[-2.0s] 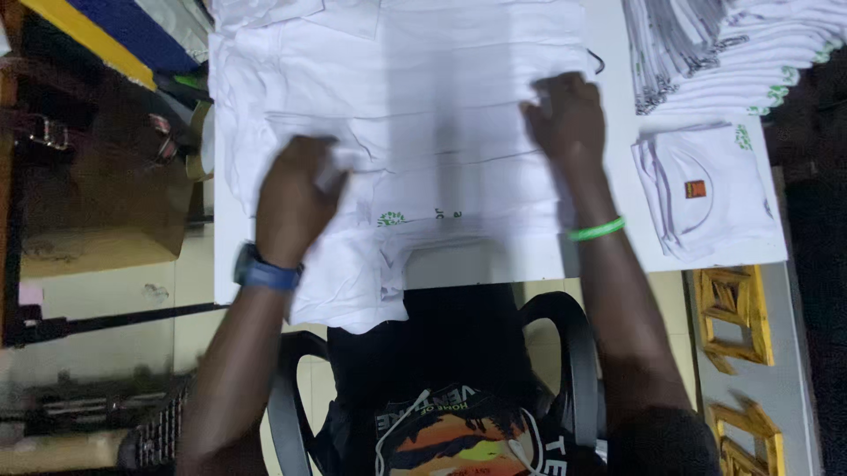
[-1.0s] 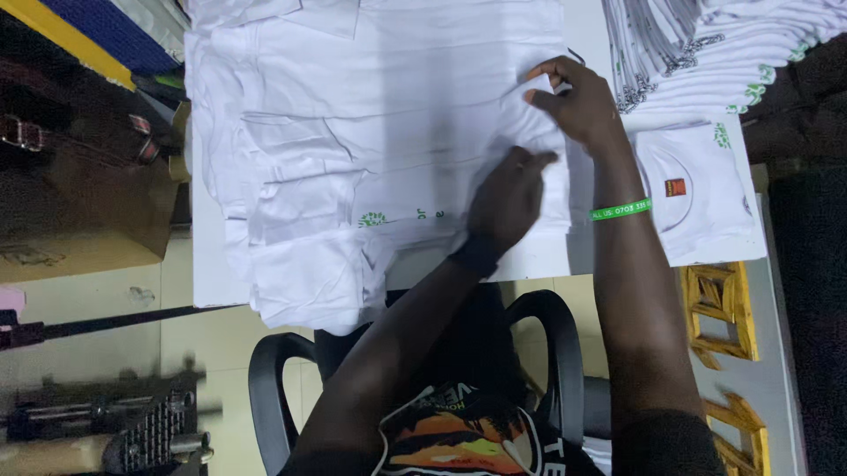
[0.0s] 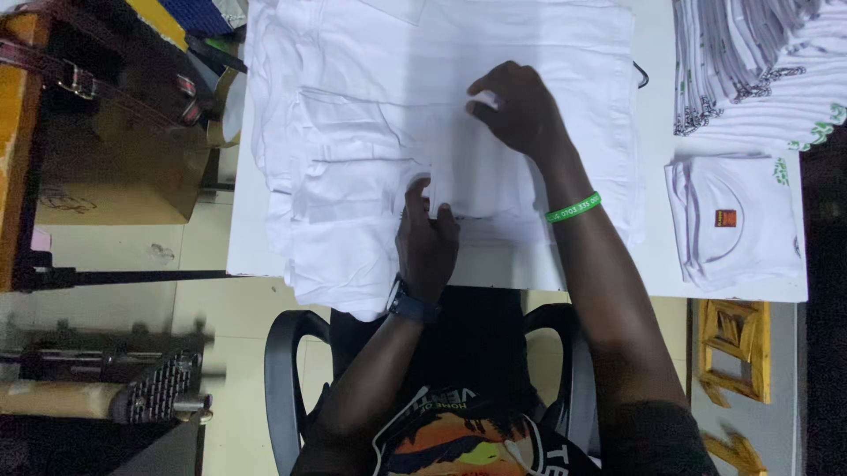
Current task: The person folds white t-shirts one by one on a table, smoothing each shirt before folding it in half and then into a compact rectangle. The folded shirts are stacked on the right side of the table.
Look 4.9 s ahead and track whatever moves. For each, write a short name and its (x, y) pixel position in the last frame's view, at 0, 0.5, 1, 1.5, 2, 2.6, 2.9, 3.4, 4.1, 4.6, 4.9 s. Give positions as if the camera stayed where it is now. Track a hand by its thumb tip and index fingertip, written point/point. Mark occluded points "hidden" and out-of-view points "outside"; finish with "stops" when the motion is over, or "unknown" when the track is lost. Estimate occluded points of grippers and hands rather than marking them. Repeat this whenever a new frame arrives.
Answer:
white t-shirt with green print: (417, 156) (408, 158) (415, 162) (421, 163) (452, 156) (414, 169) (383, 176) (393, 177) (502, 173) (494, 166) (496, 167)
left hand: (442, 208)/(424, 177) (439, 212)/(438, 189) (503, 226)/(507, 209) (502, 218)/(510, 211) (539, 206)/(543, 192) (378, 196)/(367, 188) (353, 202)/(334, 195) (374, 187)/(346, 205) (447, 203)/(466, 193) (468, 170)/(456, 142) (451, 144)/(426, 123)
right hand: (469, 107)/(473, 96) (441, 113)/(444, 107) (467, 128)/(475, 95) (491, 121)/(500, 109) (535, 105)/(538, 91) (387, 76)/(382, 71) (347, 108)/(341, 95) (371, 125)/(364, 100) (563, 188)/(544, 172) (486, 170)/(495, 126) (517, 134)/(523, 109)

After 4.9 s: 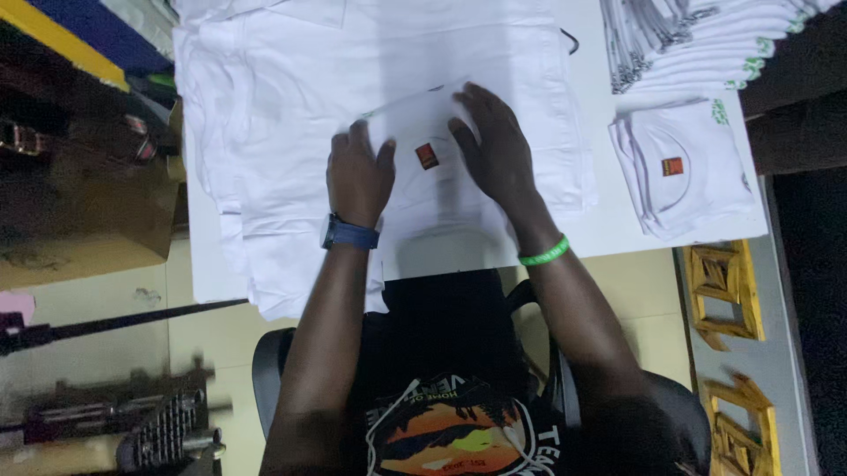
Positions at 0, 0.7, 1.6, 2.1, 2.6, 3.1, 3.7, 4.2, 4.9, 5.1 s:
white t-shirt with green print: (430, 156) (473, 164) (724, 155) (714, 154) (723, 172) (718, 174) (709, 172) stops
white t-shirt with green print: (351, 93) (351, 93) (351, 93) (351, 93) (351, 93) (351, 93) (351, 93) (351, 93) (388, 114) (393, 120)
left hand: (392, 140)/(364, 124) (438, 120)/(418, 123) (529, 174)/(527, 157) (520, 188)/(524, 173) (677, 173)/(706, 146) (646, 169)/(691, 156) (410, 205)/(402, 174) (370, 259)/(344, 226) (324, 211)/(319, 211) (334, 218)/(326, 214)
right hand: (453, 121)/(455, 94) (510, 140)/(516, 119) (754, 148)/(803, 130) (732, 178)/(765, 172) (737, 206)/(777, 202) (700, 157)/(736, 127) (498, 203)/(504, 163) (488, 215)/(490, 206) (493, 191)/(498, 173) (496, 209)/(502, 185)

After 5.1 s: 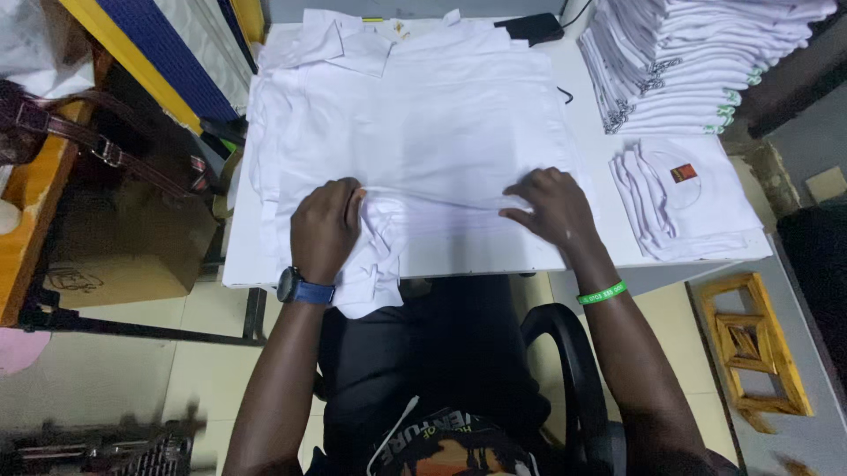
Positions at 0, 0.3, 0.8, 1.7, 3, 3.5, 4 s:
white t-shirt with green print: (417, 139) (418, 134) (436, 182) (424, 153) (428, 167) stops
left hand: (362, 191)/(356, 190) (367, 192)/(354, 165) (306, 292)/(301, 266) (285, 221)/(258, 183) (301, 154)/(289, 155) (306, 151)/(275, 162) (281, 224)/(296, 214)
right hand: (503, 213)/(509, 193) (549, 176)/(540, 163) (600, 246)/(593, 239) (567, 199)/(585, 172) (340, 212)/(333, 169) (355, 163)/(370, 169) (376, 203)/(367, 205)

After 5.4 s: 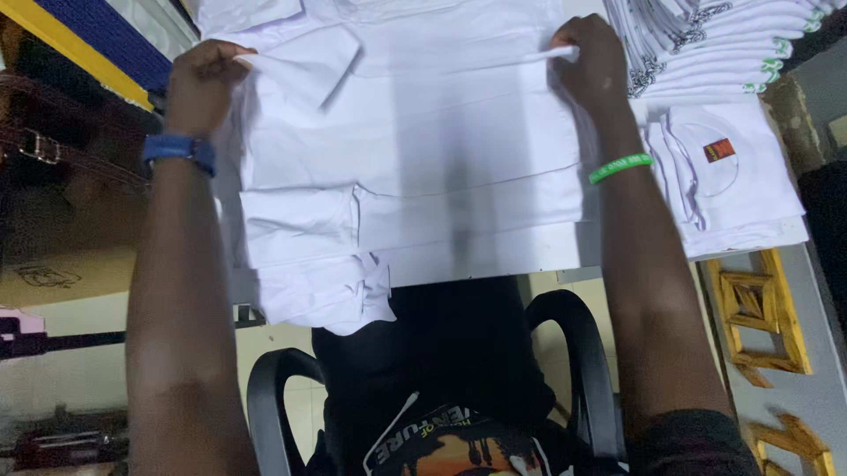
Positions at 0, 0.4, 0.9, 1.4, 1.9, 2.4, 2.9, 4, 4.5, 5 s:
white t-shirt with green print: (417, 145) (414, 166) (412, 173) (420, 170) (419, 170) (421, 168) (427, 167) (418, 169) stops
left hand: (247, 70)/(250, 54) (224, 120)/(228, 108) (230, 142)/(232, 139) (245, 130)/(233, 94) (268, 214)/(271, 181) (258, 169)/(245, 169) (263, 130)/(252, 135) (466, 222)/(467, 205) (604, 218)/(615, 207) (587, 197)/(600, 177)
right hand: (570, 61)/(556, 51) (568, 109)/(568, 99) (574, 124)/(553, 106) (361, 174)/(347, 125) (352, 187)/(330, 167) (341, 187)/(344, 170) (339, 144)/(353, 157) (579, 100)/(582, 82) (560, 102)/(562, 82) (558, 89)/(570, 75)

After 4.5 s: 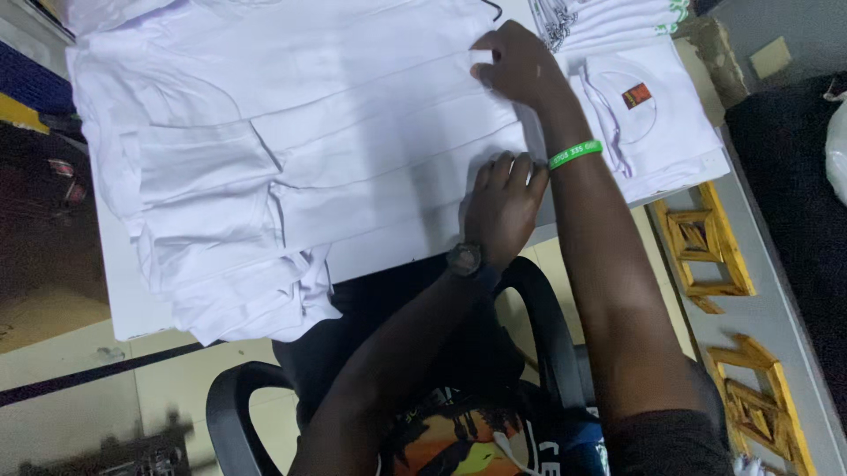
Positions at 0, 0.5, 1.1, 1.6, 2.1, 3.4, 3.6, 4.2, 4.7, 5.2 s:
white t-shirt with green print: (337, 161) (335, 161) (270, 181) (269, 185) (279, 179) (282, 182) (277, 182) (279, 184) (273, 181) (283, 182)
left hand: (528, 185)/(537, 172) (507, 166)/(516, 144) (311, 211)/(294, 201) (312, 235)/(301, 229) (386, 234)/(386, 217) (348, 252)/(347, 228) (308, 244)/(317, 237) (320, 246)/(319, 231) (327, 256)/(325, 250) (399, 213)/(404, 204)
right hand: (474, 71)/(474, 49) (468, 58)/(478, 41) (317, 48)/(303, 31) (258, 102)/(275, 99) (347, 88)/(353, 86) (354, 93)/(352, 89) (322, 98)/(324, 94) (290, 101)/(303, 98) (321, 87)/(328, 79) (369, 90)/(370, 84)

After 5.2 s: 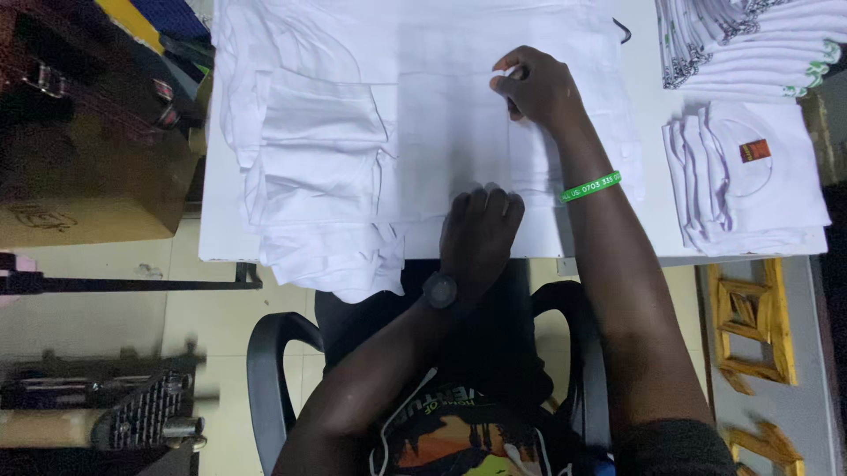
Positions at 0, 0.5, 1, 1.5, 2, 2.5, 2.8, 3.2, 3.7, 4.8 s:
white t-shirt with green print: (390, 151) (431, 148) (388, 143) (354, 154) (349, 161) (353, 157) (366, 153) (469, 60) (491, 139) (471, 140)
left hand: (498, 208)/(506, 200) (548, 214)/(554, 218) (390, 196)/(386, 196) (307, 221)/(298, 217) (294, 222)/(289, 227) (307, 212)/(283, 223) (321, 213)/(301, 221) (369, 124)/(370, 122) (437, 194)/(451, 183) (435, 142)/(397, 143)
right hand: (496, 83)/(498, 77) (540, 69)/(529, 54) (402, 14)/(404, 13) (312, 61)/(317, 52) (307, 90)/(309, 86) (305, 91)/(314, 73) (333, 78)/(335, 68) (555, 29)/outside (572, 147)/(559, 132) (525, 129)/(550, 124)

